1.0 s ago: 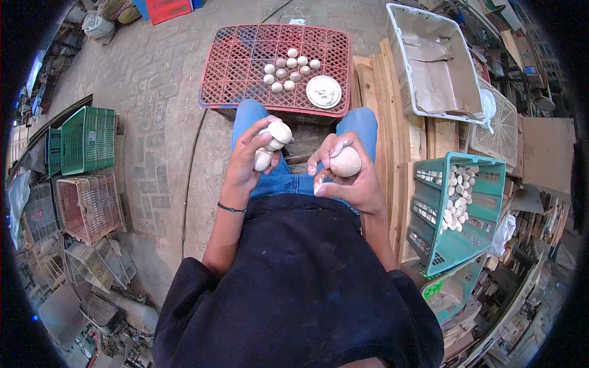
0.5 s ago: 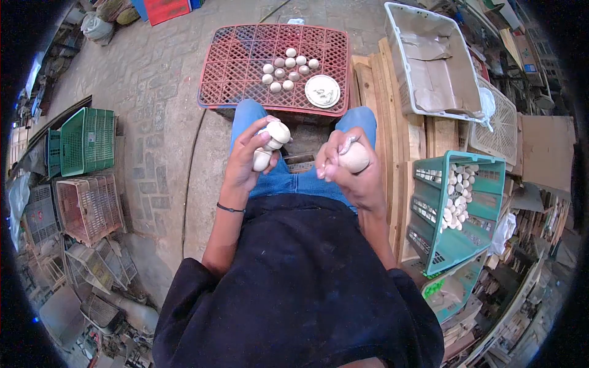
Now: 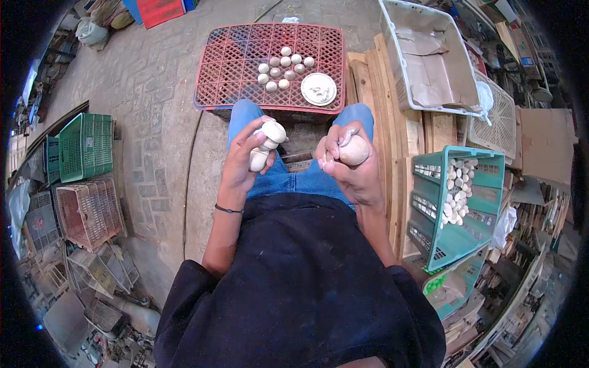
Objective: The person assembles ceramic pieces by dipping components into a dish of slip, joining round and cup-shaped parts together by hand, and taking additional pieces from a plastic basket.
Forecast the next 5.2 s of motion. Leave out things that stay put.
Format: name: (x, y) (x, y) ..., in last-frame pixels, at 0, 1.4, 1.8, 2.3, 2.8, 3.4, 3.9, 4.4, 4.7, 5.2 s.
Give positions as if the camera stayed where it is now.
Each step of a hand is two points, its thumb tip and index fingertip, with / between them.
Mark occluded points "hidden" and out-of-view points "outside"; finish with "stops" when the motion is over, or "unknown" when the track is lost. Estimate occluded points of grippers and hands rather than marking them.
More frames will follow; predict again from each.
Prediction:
pinkish-beige ceramic ball: (353, 151) (360, 151) (344, 145) (332, 151) (328, 151) (327, 154) (324, 153) (323, 151) (321, 155) (322, 159)
bunch of white cup-shaped ceramic pieces: hidden (264, 143) (270, 147) (276, 152) (279, 154) stops
right hand: (323, 167)/(343, 144) (336, 154)/(351, 144) (327, 146)/(338, 134) (327, 145)/(323, 144) (323, 140)/(318, 144) (314, 140)/(313, 144) (315, 141)/(311, 144) (307, 144)/(306, 138) (296, 158)/(298, 137) (299, 160)/(300, 130)

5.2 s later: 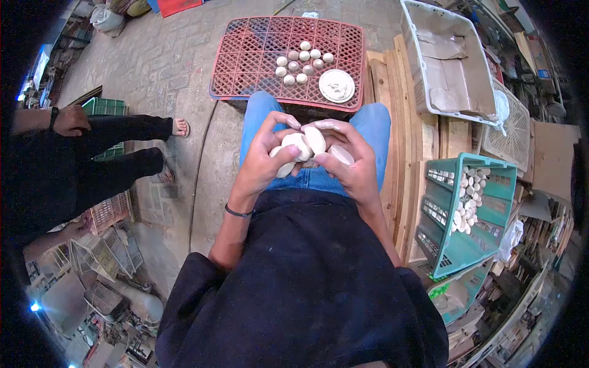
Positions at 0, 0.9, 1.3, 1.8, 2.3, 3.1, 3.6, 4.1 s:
bunch of white cup-shaped ceramic pieces: (298, 148) (304, 146) (301, 147) (305, 152) (304, 149) (310, 148) (310, 149) (305, 144)
left hand: (300, 144)/(298, 126) (308, 162)/(306, 128) (300, 145)/(306, 135) (306, 144)/(312, 145) (300, 135)/(307, 141) (319, 163)/(316, 125) (317, 164)/(312, 128) (306, 152)/(305, 128)
right hand: (317, 156)/(319, 125) (320, 159)/(332, 124) (318, 162)/(325, 127) (319, 161)/(320, 127) (310, 165)/(315, 131) (324, 148)/(316, 139) (317, 159)/(318, 139) (316, 169)/(323, 128)

